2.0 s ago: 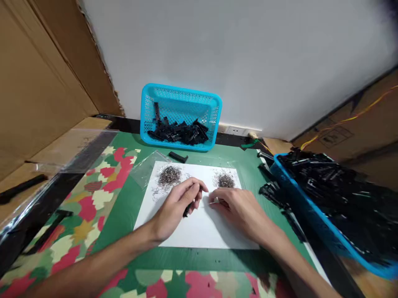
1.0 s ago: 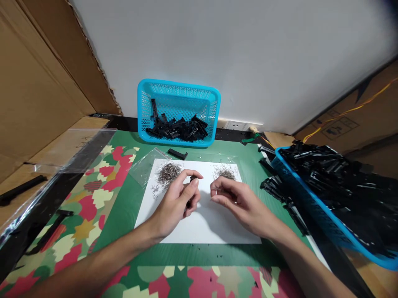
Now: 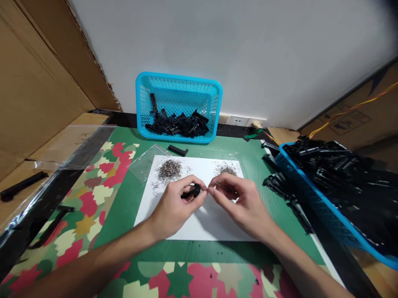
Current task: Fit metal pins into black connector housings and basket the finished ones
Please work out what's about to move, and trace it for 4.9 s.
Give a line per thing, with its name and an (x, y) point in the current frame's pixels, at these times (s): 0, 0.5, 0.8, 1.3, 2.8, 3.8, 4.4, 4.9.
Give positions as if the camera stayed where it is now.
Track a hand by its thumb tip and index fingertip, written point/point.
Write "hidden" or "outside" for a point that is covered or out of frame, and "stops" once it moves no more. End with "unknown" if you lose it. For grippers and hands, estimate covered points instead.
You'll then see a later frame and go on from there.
black connector housing: (192, 191) (189, 185) (189, 177) (191, 185) (202, 187) (209, 199) (208, 198) (206, 197)
thin metal rod tool: (225, 178) (231, 178) (227, 179) (228, 182) (225, 181) (228, 187) (226, 187) (224, 185)
left hand: (208, 190)/(205, 193) (190, 176)/(192, 188) (200, 180)/(202, 187) (207, 189)/(215, 178) (203, 194)/(204, 190) (206, 207)/(207, 206) (207, 205)/(205, 203) (205, 205)/(205, 202)
right hand: (211, 188)/(211, 193) (217, 187)/(222, 194) (213, 188)/(218, 193) (208, 189)/(211, 194) (222, 182)/(219, 187) (220, 192)/(227, 201) stops

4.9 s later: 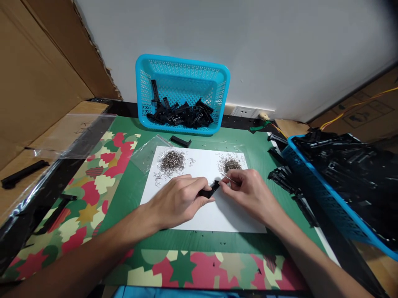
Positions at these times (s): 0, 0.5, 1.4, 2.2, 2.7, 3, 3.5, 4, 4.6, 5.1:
black connector housing: (210, 190) (209, 188) (209, 190) (209, 191) (203, 174) (179, 150) (170, 143) (174, 141) (199, 160) (198, 160)
thin metal rod tool: (229, 178) (227, 180) hidden (231, 172) (252, 161) hidden hidden hidden (225, 168) (225, 168)
left hand: (209, 197)/(209, 194) (210, 195)/(208, 192) (206, 196)/(207, 194) (203, 197)/(204, 196) (203, 180)/(201, 178) (183, 156)/(183, 151) (167, 149)/(176, 145) (176, 153)/(188, 150) (203, 175)/(206, 175) (201, 171)/(203, 177)
right hand: (223, 184)/(228, 192) (220, 182)/(233, 194) (231, 174)/(223, 174) (223, 174)/(227, 182) (244, 163)/(240, 163) (209, 163)/(205, 164) (195, 159)/(191, 160) (193, 156)/(194, 161) (209, 175)/(210, 176) (207, 177)/(209, 180)

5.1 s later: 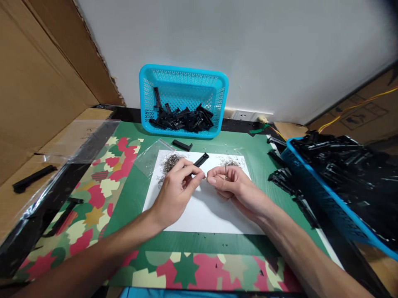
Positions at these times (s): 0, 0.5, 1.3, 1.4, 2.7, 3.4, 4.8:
black connector housing: (199, 162) (188, 153) (198, 160) (198, 160) (205, 169) (206, 170) (208, 180)
thin metal rod tool: (226, 171) (229, 169) (229, 173) (229, 174) (225, 199) (226, 201) hidden
left hand: (202, 173)/(204, 179) (193, 166)/(192, 172) (207, 175)/(206, 177) (206, 175)/(206, 178) (203, 183)/(197, 182) (204, 186)/(197, 187) (203, 186)/(202, 184)
right hand: (209, 179)/(210, 182) (208, 175)/(210, 178) (210, 174)/(210, 177) (211, 174)/(210, 176) (214, 186)/(205, 183) (213, 188)/(203, 185) (226, 170)/(214, 168)

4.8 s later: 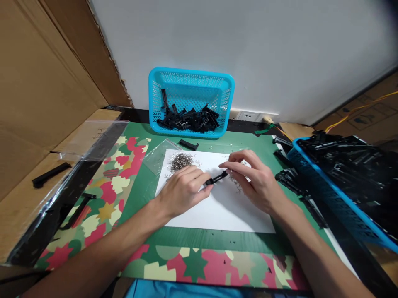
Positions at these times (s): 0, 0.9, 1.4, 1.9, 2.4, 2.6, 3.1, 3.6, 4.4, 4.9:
black connector housing: (215, 179) (213, 181) (214, 180) (214, 179) (229, 189) (239, 201) (320, 203) hidden hidden hidden
black connector housing: hidden hidden hidden hidden hidden hidden hidden hidden (211, 123) (215, 163)
thin metal rod tool: hidden (223, 165) (223, 166) (225, 166) (240, 192) (248, 208) hidden hidden hidden (241, 184)
left hand: (211, 184)/(209, 182) (210, 185)/(207, 187) (210, 185)/(208, 187) (210, 186)/(210, 186) (219, 193)/(227, 187) (225, 200)/(234, 196) (219, 188)/(226, 185) (216, 190)/(228, 193) (206, 170)/(214, 170) (211, 167)/(216, 172)
right hand: (234, 169)/(222, 167) (218, 170)/(218, 179) (217, 171)/(218, 184) (219, 170)/(219, 182) (243, 189)/(238, 191) (246, 206)/(243, 204) (314, 200)/(310, 203) (263, 178)/(259, 175) (213, 124)/(216, 131) (235, 181)/(232, 181)

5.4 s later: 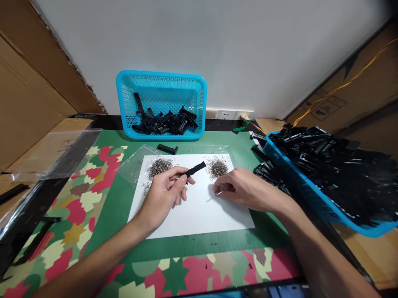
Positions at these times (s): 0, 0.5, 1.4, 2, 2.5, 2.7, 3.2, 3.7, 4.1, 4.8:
black connector housing: (194, 170) (194, 176) (201, 208) (196, 184) (200, 193) stops
thin metal rod tool: (217, 195) (220, 167) (213, 180) hidden hidden hidden hidden (210, 175) (214, 171) (212, 171)
left hand: (189, 175)/(191, 174) (192, 179)/(192, 176) (196, 185)/(192, 197) (196, 192)/(193, 187) (201, 204)/(199, 198) (200, 205)/(197, 199) stops
right hand: (223, 191)/(219, 196) (214, 173)/(219, 177) (200, 190)/(201, 188) (211, 180)/(216, 185) (212, 184)/(214, 188) (209, 182)/(213, 187) (207, 182)/(214, 188) (216, 170)/(210, 177) (210, 166)/(206, 173) (208, 169)/(203, 176)

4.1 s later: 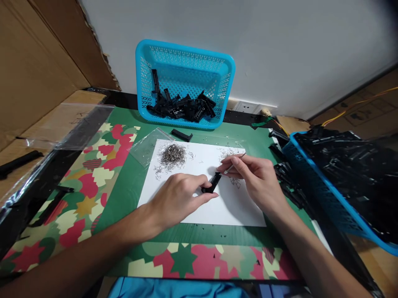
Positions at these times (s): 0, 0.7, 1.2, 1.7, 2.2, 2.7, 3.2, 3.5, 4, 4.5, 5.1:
black connector housing: (212, 183) (213, 183) (200, 155) (181, 140) (191, 149) (211, 157) (211, 152) (213, 161) (211, 164) (211, 166) (215, 164)
thin metal rod tool: (234, 164) (231, 164) (239, 151) (234, 151) (229, 151) (233, 166) (237, 185) (241, 200) (235, 202) (235, 199) (239, 196)
left hand: (213, 195)/(209, 190) (213, 195)/(209, 192) (199, 161)/(197, 157) (179, 141)/(183, 144) (191, 150)/(196, 153) (208, 172)/(215, 165) (206, 171)/(214, 168) (204, 176)/(205, 155) (201, 175)/(203, 153) (201, 174)/(205, 153) (208, 180)/(206, 174)
right hand: (232, 158)/(223, 164) (227, 160)/(219, 168) (237, 147)/(225, 152) (204, 160)/(200, 163) (213, 152)/(216, 157) (215, 163)/(214, 165) (221, 172)/(219, 171) (221, 177)/(219, 183) (219, 183)/(215, 189) (219, 182)/(211, 184) (221, 177)/(216, 177)

